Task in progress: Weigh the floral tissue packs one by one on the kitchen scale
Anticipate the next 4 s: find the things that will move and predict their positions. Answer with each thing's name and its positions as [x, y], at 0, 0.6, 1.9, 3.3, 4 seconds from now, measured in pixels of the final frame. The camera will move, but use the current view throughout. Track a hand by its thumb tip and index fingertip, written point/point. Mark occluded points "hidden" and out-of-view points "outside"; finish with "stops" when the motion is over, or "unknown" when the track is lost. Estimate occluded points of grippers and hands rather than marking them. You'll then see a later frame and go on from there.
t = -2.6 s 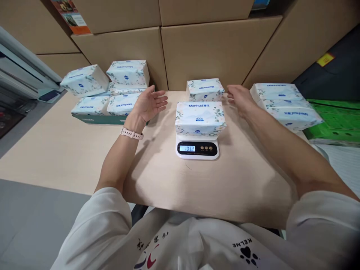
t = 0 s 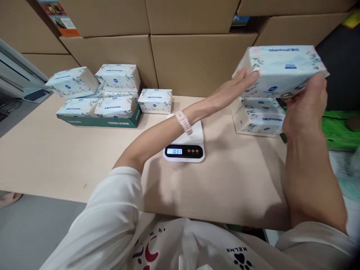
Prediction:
floral tissue pack: [281, 70] [268, 83] stops
floral tissue pack: [155, 100] [155, 100] [174, 101] [188, 120] [188, 120]
left hand: [249, 72]/[239, 104] [191, 82]/[190, 75] [160, 93]/[168, 96] [151, 125]/[156, 121] [151, 126]/[157, 121]
right hand: [314, 76]/[296, 68] [288, 82]/[289, 71] [193, 99]/[187, 102] [223, 127]/[215, 124] [222, 128]/[214, 126]

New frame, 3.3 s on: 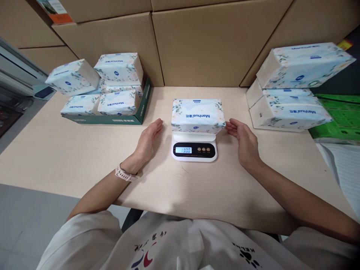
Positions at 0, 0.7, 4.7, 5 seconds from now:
floral tissue pack: [118, 103] [118, 103] [151, 76] [192, 111]
right hand: [239, 123]/[228, 119] [238, 124]/[227, 121] [171, 57]/[165, 43] [220, 103]/[209, 92]

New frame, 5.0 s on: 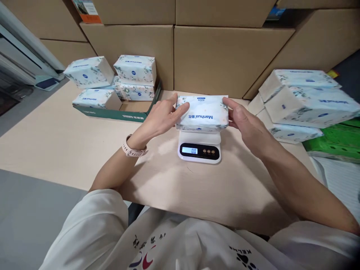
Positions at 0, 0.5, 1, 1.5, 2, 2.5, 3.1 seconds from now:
floral tissue pack: [202, 113] [205, 118] stops
right hand: [234, 107]/[221, 98] [244, 114]/[234, 108] [244, 121]/[237, 123] [242, 123]/[235, 124] [242, 123]/[234, 125] [242, 122]/[234, 125] [222, 136]/[230, 117]

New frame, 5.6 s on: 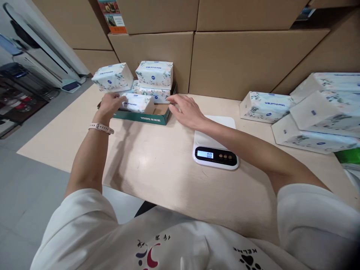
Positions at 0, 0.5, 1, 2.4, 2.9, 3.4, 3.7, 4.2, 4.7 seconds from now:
floral tissue pack: hidden [145, 94] [225, 100] [221, 121] stops
right hand: [170, 104]/[165, 103] [149, 86]/[154, 99] [265, 106]/[245, 97] [254, 132]/[252, 135] [253, 132]/[252, 134] stops

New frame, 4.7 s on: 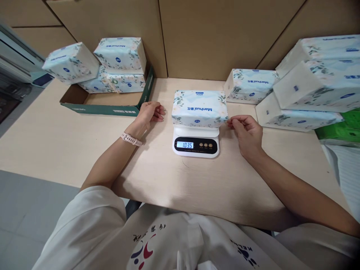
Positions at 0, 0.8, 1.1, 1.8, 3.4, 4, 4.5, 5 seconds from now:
floral tissue pack: [199, 108] [199, 108] [199, 108] [199, 108] [262, 60] [268, 60] stops
floral tissue pack: [120, 54] [120, 54] [120, 54] [120, 54] [120, 54] [120, 54] [119, 55] [133, 45]
right hand: [230, 118]/[232, 120] [229, 118]/[232, 120] [230, 118]/[232, 120] [231, 118]/[231, 120] [254, 78]/[264, 55] [217, 80]/[212, 71] [137, 12]/[126, 32] unknown

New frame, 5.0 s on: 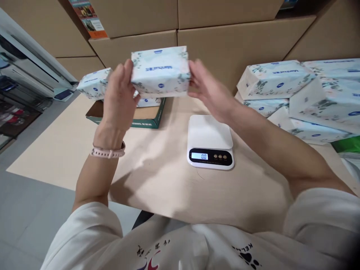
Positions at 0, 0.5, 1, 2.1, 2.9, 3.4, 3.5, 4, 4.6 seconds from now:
floral tissue pack: [160, 71] [219, 120] [215, 120] stops
left hand: [130, 64]/[139, 57] [204, 117]/[201, 106] [169, 128]/[173, 126] [170, 130]/[175, 129] [171, 130]/[176, 130] [172, 130]/[176, 130] [172, 131]/[176, 131] [173, 131]/[177, 131] [173, 129]/[181, 130]

